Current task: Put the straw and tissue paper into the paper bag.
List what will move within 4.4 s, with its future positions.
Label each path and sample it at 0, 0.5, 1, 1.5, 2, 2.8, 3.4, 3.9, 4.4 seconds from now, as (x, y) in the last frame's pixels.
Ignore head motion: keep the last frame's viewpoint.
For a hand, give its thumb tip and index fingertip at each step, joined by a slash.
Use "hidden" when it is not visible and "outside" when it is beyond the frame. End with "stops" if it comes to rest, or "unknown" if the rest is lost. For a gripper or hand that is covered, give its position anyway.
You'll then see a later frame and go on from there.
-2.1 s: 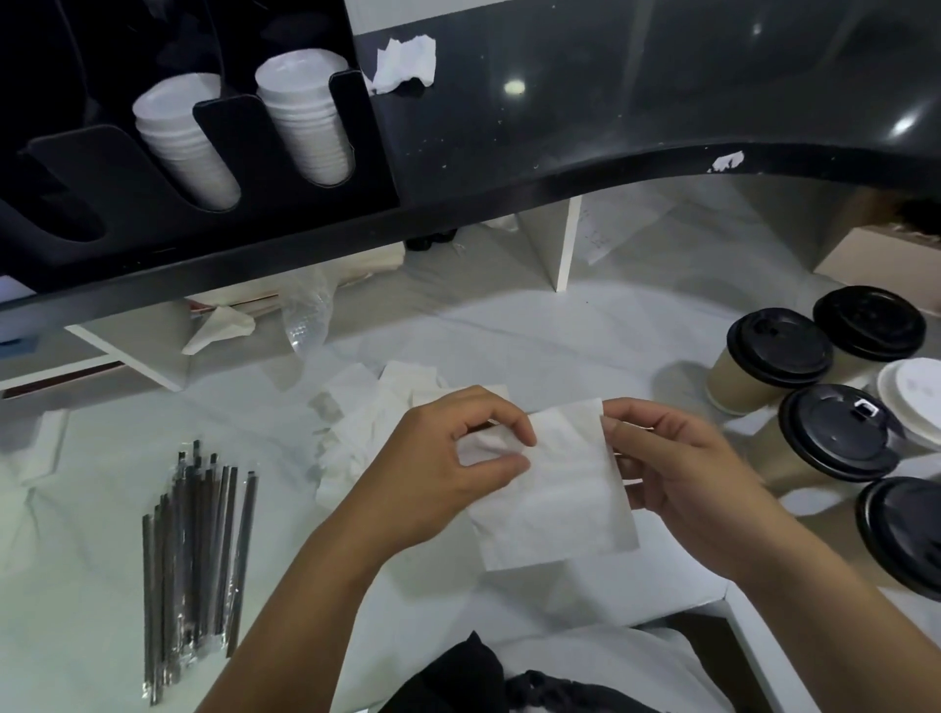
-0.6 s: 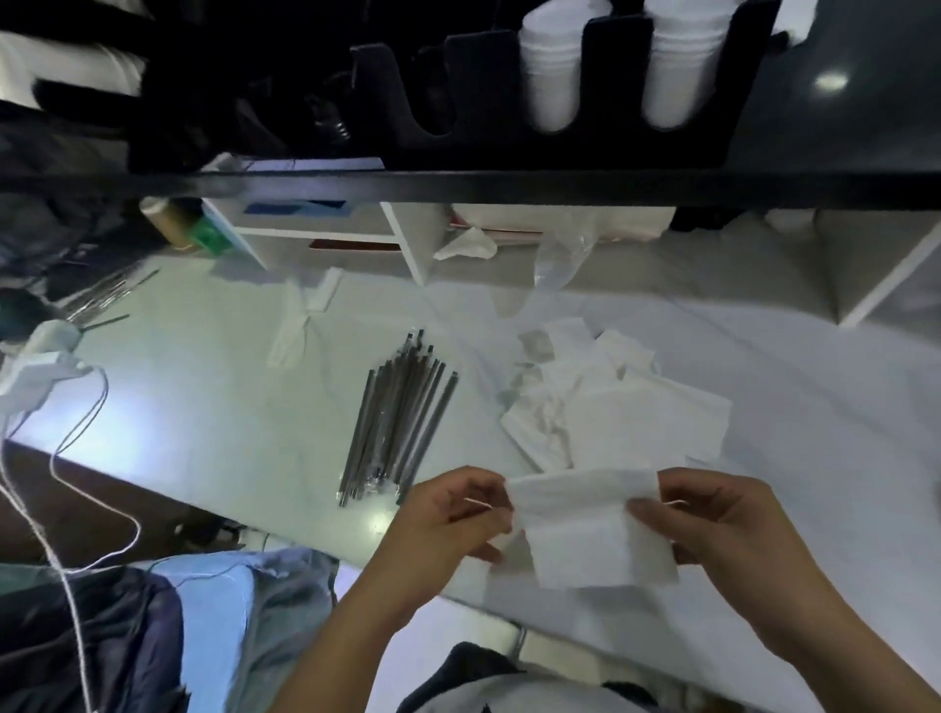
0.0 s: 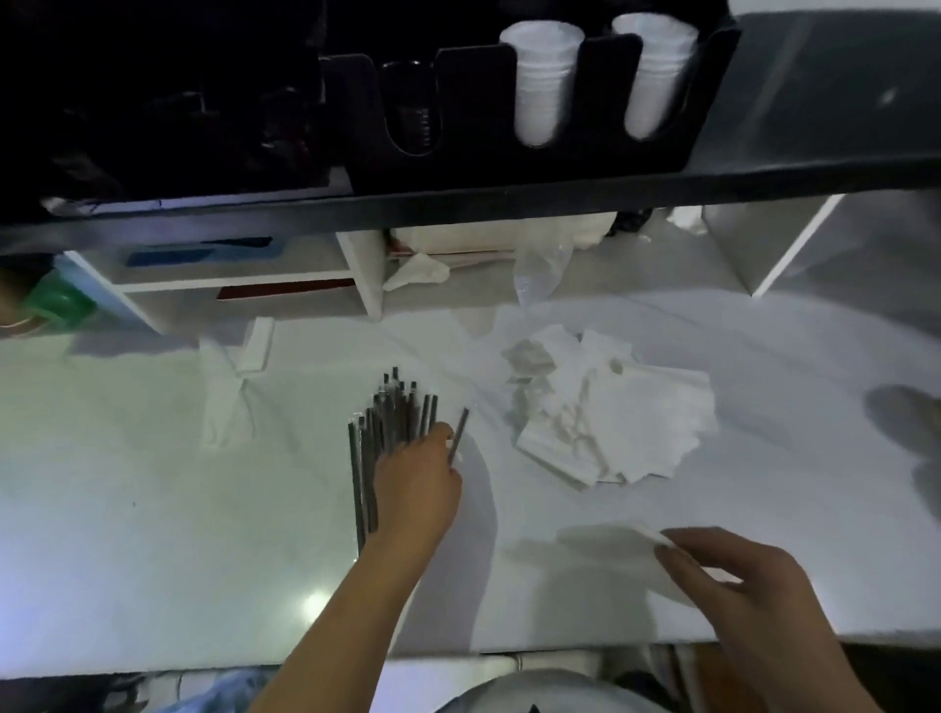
white tissue paper: (610, 566) (607, 565) (618, 529) (612, 482) (613, 502) (679, 467) (890, 524) outside hidden
pair of wrapped black straws: (454, 445) (461, 448) (468, 447) (550, 479) (588, 492) (701, 480) (855, 502) outside hidden
left hand: (444, 461)/(451, 435) (441, 463)/(457, 457) (452, 467)/(462, 462) (555, 473)/(552, 447) (597, 495)/(593, 470) (597, 420)/(619, 402) (852, 529)/(843, 486) outside unknown
right hand: (659, 556)/(652, 555) (643, 561)/(632, 553) (655, 527)/(645, 527) (642, 468)/(625, 459) (606, 482)/(588, 466) (714, 460)/(685, 446) (869, 514)/(865, 491) outside unknown

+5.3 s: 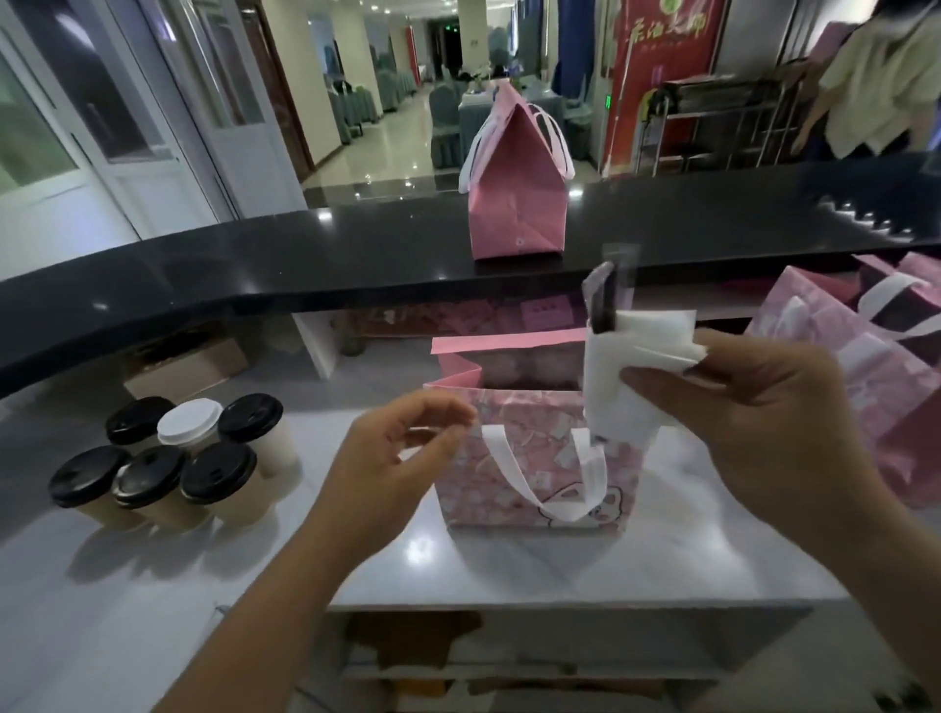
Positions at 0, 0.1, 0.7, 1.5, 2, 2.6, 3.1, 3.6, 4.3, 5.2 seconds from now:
white tissue paper: (635, 370) (600, 322) (514, 364) hidden hidden hidden hidden hidden hidden hidden
pair of wrapped black straws: (603, 316) (566, 280) (475, 361) hidden hidden hidden hidden hidden hidden hidden
pink patterned bag with white handles: (537, 441) (538, 437) (559, 461) (563, 469) (553, 459) (533, 467) (530, 469) (538, 486) (547, 489) (549, 489)
left hand: (467, 433)/(479, 423) (441, 390)/(461, 386) (446, 422)/(469, 321) (445, 427)/(474, 322) (488, 384)/(504, 295) (545, 363)/(564, 333) (551, 354)/(565, 362) (464, 394)/(489, 360) (460, 388)/(481, 380) (454, 390)/(462, 367)
right hand: (635, 379)/(625, 338) (598, 327)/(587, 289) (520, 371)/(509, 382) (503, 370)/(507, 357) (603, 440)/(651, 325) (606, 426)/(621, 323) (622, 387)/(618, 372) (635, 397)/(614, 369) (629, 382)/(617, 354) (629, 392)/(614, 348)

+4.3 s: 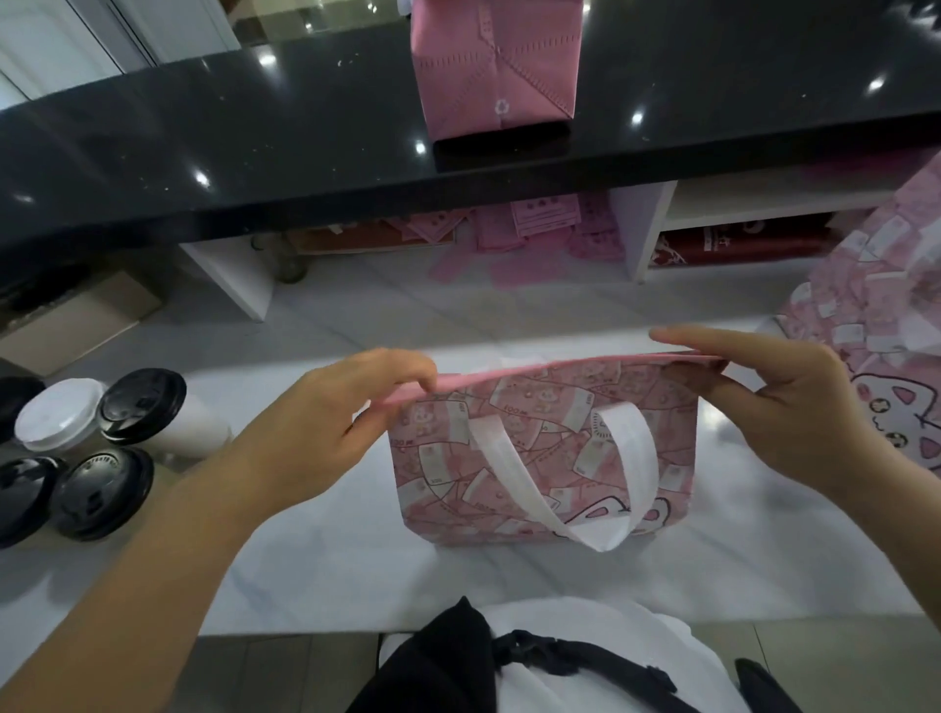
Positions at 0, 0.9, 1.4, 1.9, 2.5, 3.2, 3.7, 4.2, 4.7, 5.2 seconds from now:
pink patterned bag with white handles: (544, 453) (541, 443) (530, 462) (525, 464) (540, 469) (545, 478) (543, 489) (510, 499) (497, 462) (464, 457)
left hand: (409, 395)/(438, 390) (397, 401)/(402, 375) (511, 407)/(519, 388) (486, 404)/(496, 392) (398, 406)/(424, 386) (398, 408)/(371, 347) (401, 511)/(410, 496) (383, 430)/(380, 427) (466, 638)/(439, 501) (421, 558)/(409, 473)
right hand: (678, 369)/(663, 326) (681, 396)/(669, 337) (545, 405)/(555, 404) (598, 396)/(605, 398) (707, 406)/(680, 402) (689, 437)/(708, 368) (691, 508)/(682, 503) (656, 520)/(647, 415) (592, 595)/(606, 539) (570, 570)/(572, 507)

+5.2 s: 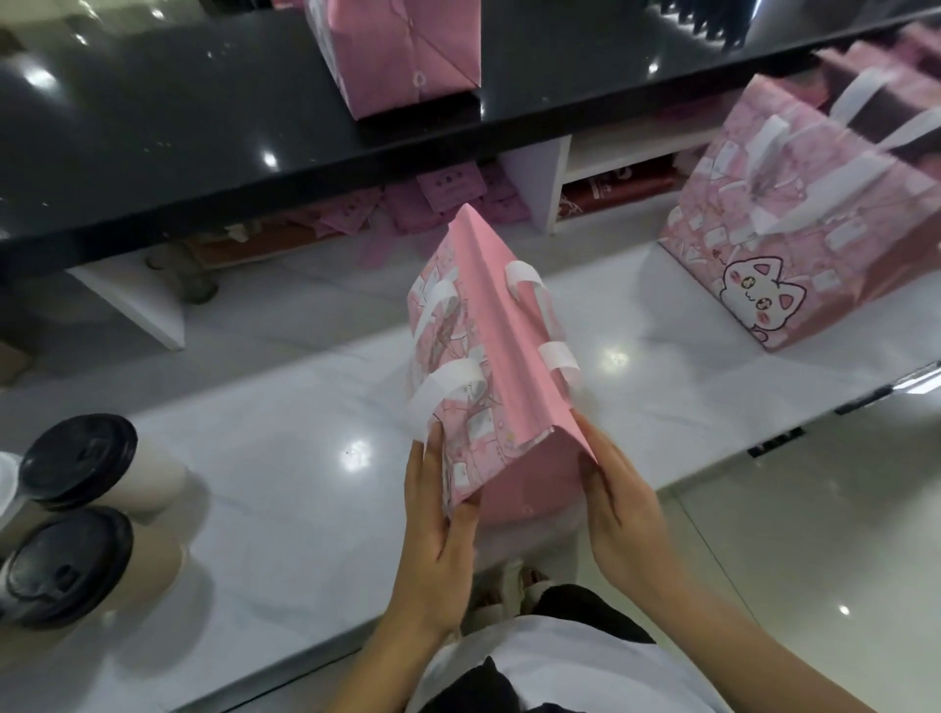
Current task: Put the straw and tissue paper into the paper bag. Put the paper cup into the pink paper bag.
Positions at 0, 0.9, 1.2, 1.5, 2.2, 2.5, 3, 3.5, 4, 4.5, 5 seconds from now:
pink patterned bag with white handles: (500, 375) (663, 168) outside outside outside outside outside outside stops
pink patterned bag with white handles: (794, 213) (794, 213) (794, 213) (794, 213) (794, 213) (794, 213) (794, 213) (794, 213) (794, 213) outside (659, 270)
left hand: (475, 485)/(435, 422) (569, 306)/(573, 229) (613, 89)/outside (584, 32)/outside (591, 121)/(576, 11) (548, 105)/outside (533, 94)/outside (570, 117)/(545, 15) (813, 105)/(762, 51) (755, 99)/(774, 101) (476, 273)/(489, 269)
right hand: (588, 463)/(575, 412) (745, 308)/(751, 249) (788, 67)/(753, 35) (727, 11)/outside (653, 93)/outside (626, 90)/outside (607, 68)/outside (663, 65)/outside outside outside (702, 125)/(676, 131)

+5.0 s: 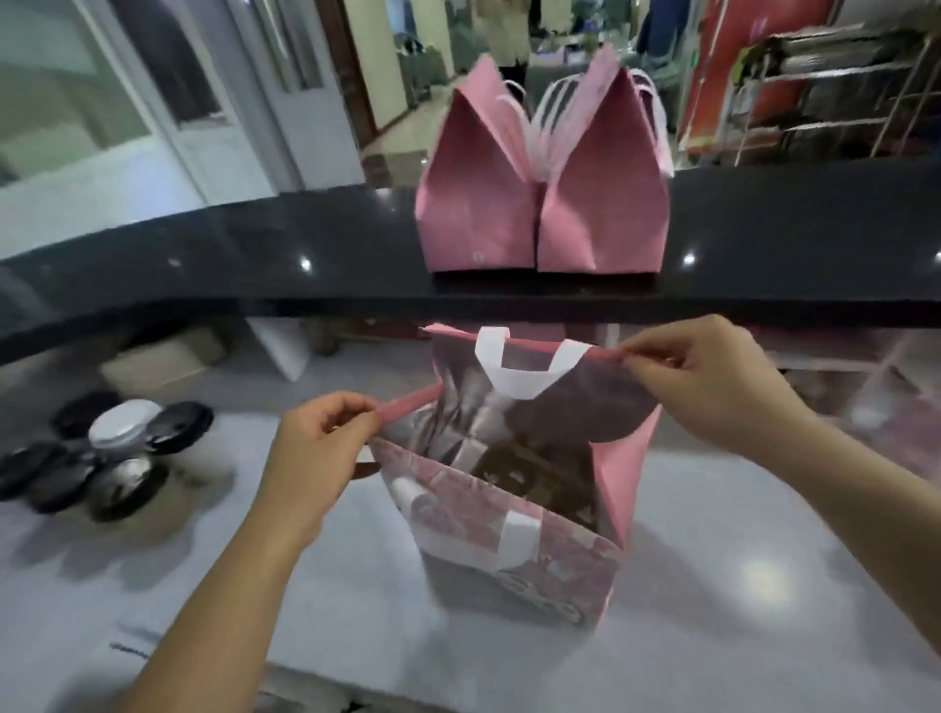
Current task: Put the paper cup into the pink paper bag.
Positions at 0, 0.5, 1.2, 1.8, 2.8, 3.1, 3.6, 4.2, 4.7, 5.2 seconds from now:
pink patterned bag with white handles: (515, 478) (248, 469) (109, 455) (109, 455) (123, 441) (110, 434) (131, 431) (125, 433) (136, 439) (127, 439)
white paper cup with black lid: (191, 441) (191, 441) (179, 431) (73, 362) (80, 343) (125, 391) (243, 459) (250, 478) (246, 484) (189, 457)
left hand: (378, 415)/(387, 416) (141, 460)/(137, 450) (172, 448)/(182, 391) (64, 401)/(50, 296) (134, 436)/(187, 399) (107, 494)/(190, 358) (147, 488)/(195, 348) (135, 499)/(189, 355) (139, 498)/(209, 359) (109, 430)/(166, 352)
right hand: (633, 361)/(602, 358) (358, 358)/(342, 359) (153, 484)/(215, 426) (25, 402)/(51, 342) outside/(110, 289) (68, 427)/(125, 347) (236, 477)/(230, 411) (247, 478)/(254, 437) (241, 497)/(249, 460) (144, 412)/(170, 396)

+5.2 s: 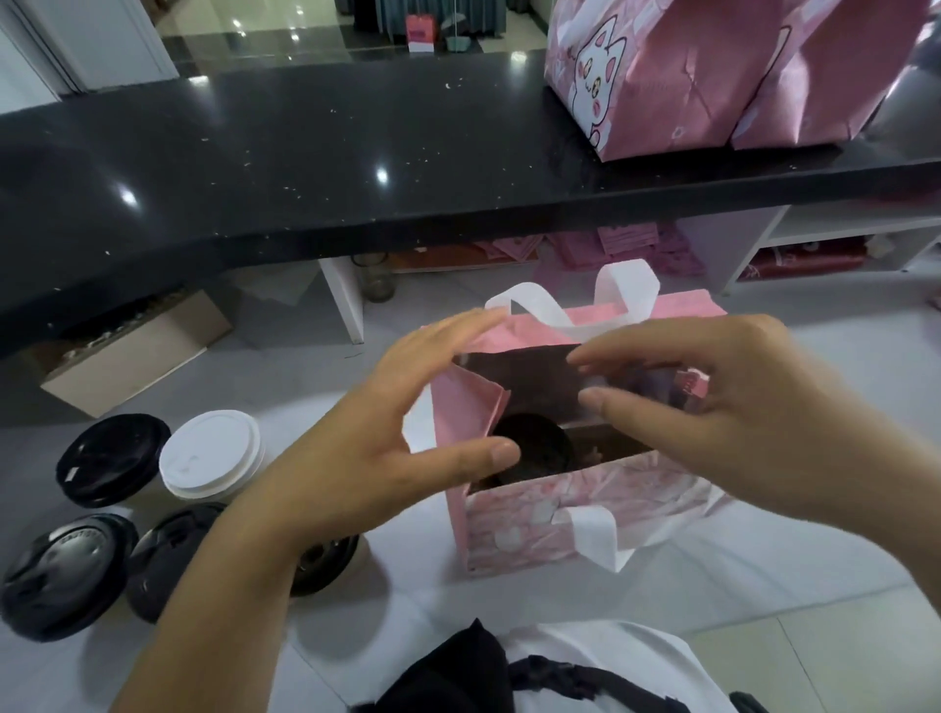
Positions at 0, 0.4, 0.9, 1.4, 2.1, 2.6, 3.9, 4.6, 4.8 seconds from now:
pink patterned bag with white handles: (573, 448) (573, 448) (573, 448) (573, 448) (573, 448) (573, 448) (600, 452) (611, 452) (615, 452)
brown paper cup with black lid: (324, 562) (324, 562) (320, 536) (302, 272) (744, 226) (828, 314) (625, 447) (619, 467) (620, 468)
left hand: (523, 443)/(508, 303) (350, 606)/(343, 443) (333, 592)/(359, 483) (347, 362)/(334, 125) (633, 377)/(659, 72) (683, 427)/(740, 164) (625, 528)/(601, 303) (615, 507)/(595, 304) (615, 507)/(596, 302)
right hand: (590, 398)/(567, 368) (594, 408)/(598, 330) (566, 415)/(569, 351) (557, 393)/(558, 264) (755, 379)/(814, 45) (868, 416)/(794, 188) (642, 433)/(593, 383) (646, 457)/(602, 425) (640, 455)/(601, 431)

